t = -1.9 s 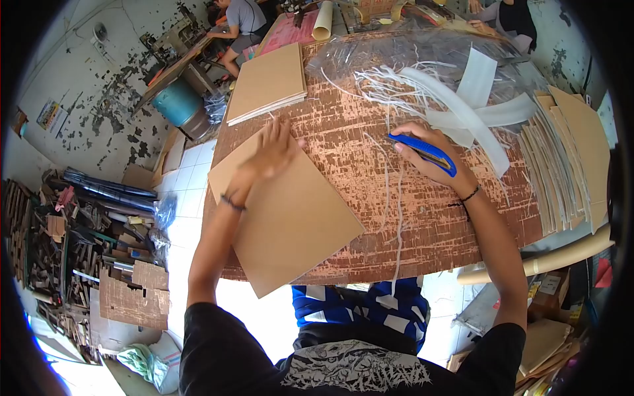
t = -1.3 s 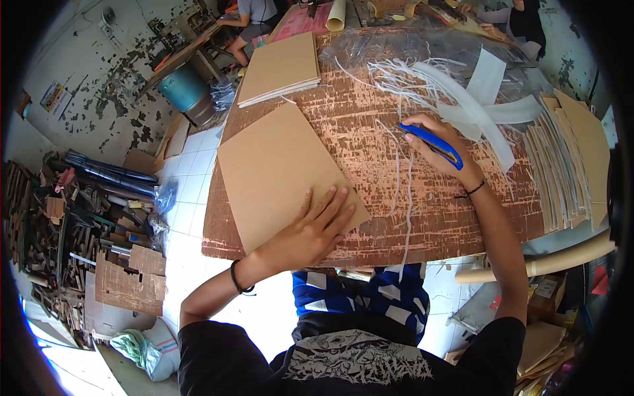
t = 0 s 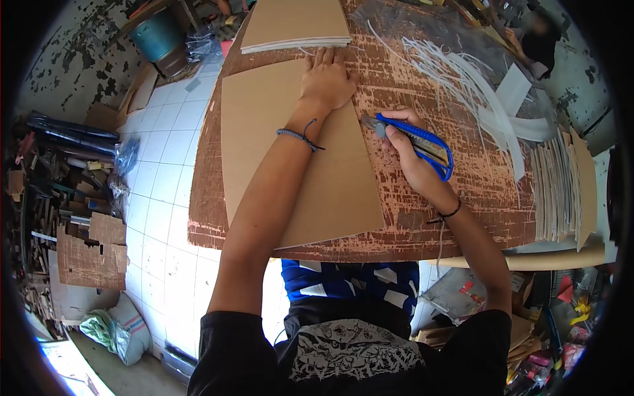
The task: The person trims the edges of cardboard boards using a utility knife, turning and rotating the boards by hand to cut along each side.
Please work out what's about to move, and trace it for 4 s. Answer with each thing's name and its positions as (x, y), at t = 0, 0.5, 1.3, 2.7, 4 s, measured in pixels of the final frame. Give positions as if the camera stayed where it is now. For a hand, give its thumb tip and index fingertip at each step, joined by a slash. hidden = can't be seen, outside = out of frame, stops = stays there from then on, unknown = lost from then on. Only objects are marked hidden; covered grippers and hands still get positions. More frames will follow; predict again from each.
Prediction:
blue utility knife: (414, 143) (418, 191) (427, 191) (419, 218) (442, 235)
left hand: (353, 71)/(338, 50) (354, 69)/(338, 51) (357, 194)/(350, 118) (366, 210)/(349, 124) (363, 211)/(349, 125)
right hand: (386, 128)/(382, 119) (389, 175)/(391, 159) (402, 176)/(402, 164) (393, 199)/(398, 181) (419, 212)/(425, 193)

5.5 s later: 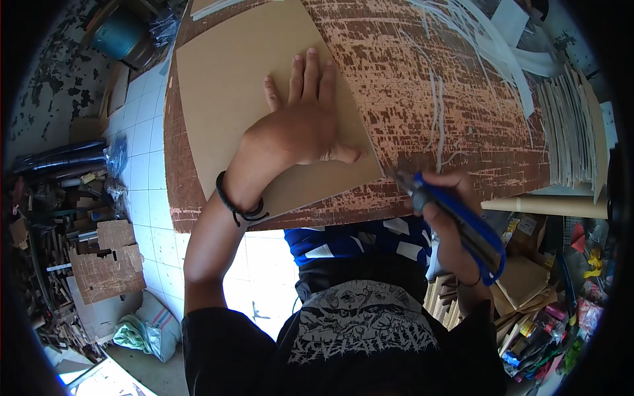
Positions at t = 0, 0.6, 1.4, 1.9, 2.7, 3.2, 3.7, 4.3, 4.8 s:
blue utility knife: (456, 220) (411, 132) (444, 230) (410, 144) (409, 135) (414, 155) (435, 166) (432, 204) (476, 209)
right hand: (421, 202)/(426, 174) (376, 111)/(381, 90) (415, 215)/(421, 187) (379, 124)/(384, 99) (376, 115)/(381, 91) (380, 132)/(385, 110) (402, 144)/(408, 116) (401, 188)/(407, 162) (461, 186)/(463, 162)

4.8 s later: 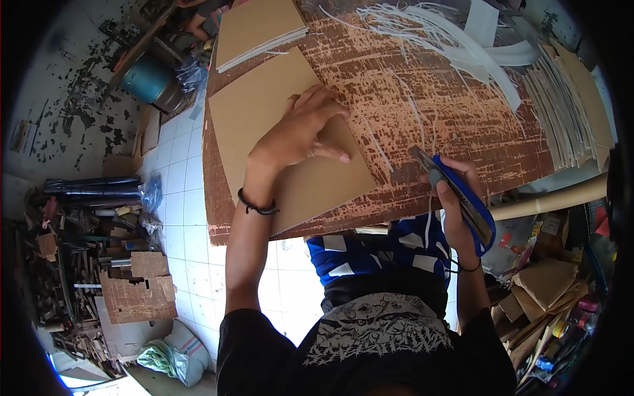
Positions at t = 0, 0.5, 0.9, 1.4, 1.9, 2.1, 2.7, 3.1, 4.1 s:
brown cardboard board: (287, 141) (285, 138) (278, 132) (291, 144) (290, 139) (293, 142) stops
blue utility knife: (459, 198) (475, 189) (484, 184) (449, 130) (385, 61) (381, 63) (385, 75) (404, 110) (434, 176)
left hand: (348, 164)/(346, 115) (358, 91)/(337, 92) (271, 45)/(265, 36) (321, 118)/(309, 88) (336, 86)/(331, 67) (335, 86)/(331, 67) (345, 99)/(330, 67) (347, 101)/(332, 67) (374, 160)/(350, 87)
right hand: (438, 180)/(441, 161) (461, 173)/(459, 153) (468, 166)/(463, 148) (419, 115)/(417, 100) (361, 55)/(358, 50) (356, 58)/(354, 51) (357, 72)/(357, 66) (375, 103)/(374, 95) (399, 159)/(401, 146)

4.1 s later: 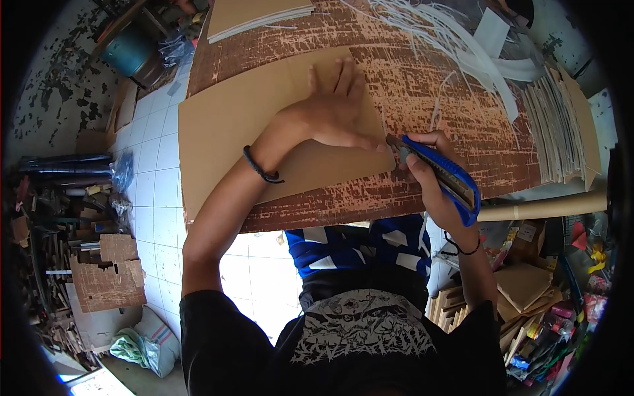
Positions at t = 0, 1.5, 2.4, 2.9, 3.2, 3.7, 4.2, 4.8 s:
blue utility knife: (443, 176) (391, 58) (448, 203) (403, 67) (402, 63) (392, 61) stops
left hand: (375, 152)/(356, 73) (366, 115)/(334, 47) stops
right hand: (409, 155)/(411, 141) (365, 45)/(364, 40) (418, 186)/(420, 170) (376, 55)/(375, 45) (376, 50)/(373, 41) (366, 49)/(366, 40) stops

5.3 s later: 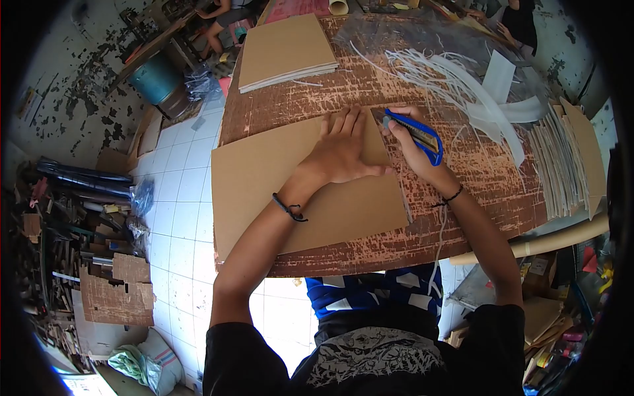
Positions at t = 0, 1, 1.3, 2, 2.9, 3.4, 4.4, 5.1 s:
blue utility knife: (414, 134) (417, 145) (417, 146) (422, 151) (451, 213) (454, 249) (463, 258) (445, 118)
left hand: (387, 176)/(358, 109) (385, 163)/(367, 110) (383, 159)/(361, 104) unknown
right hand: (392, 123)/(391, 115) (393, 133)/(394, 121) (392, 133)/(395, 120) (396, 141)/(398, 128) (422, 200)/(423, 190) (428, 235)/(433, 218) (439, 248)/(440, 229) (420, 99)/(424, 88)

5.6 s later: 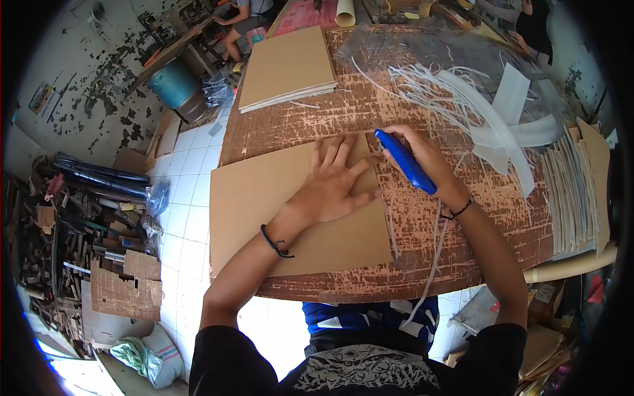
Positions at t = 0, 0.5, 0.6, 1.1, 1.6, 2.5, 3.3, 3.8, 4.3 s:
blue utility knife: (404, 160) (409, 154) (408, 152) (414, 148) (413, 150) (411, 153) (403, 167) (411, 156) (410, 158)
right hand: (389, 159)/(386, 132) (386, 152)/(382, 135) (388, 147)/(385, 134) (392, 144)/(389, 137) (391, 144)/(389, 133) (389, 149)/(387, 133) (387, 162)/(383, 139) (390, 152)/(390, 135) (389, 153)/(388, 135)

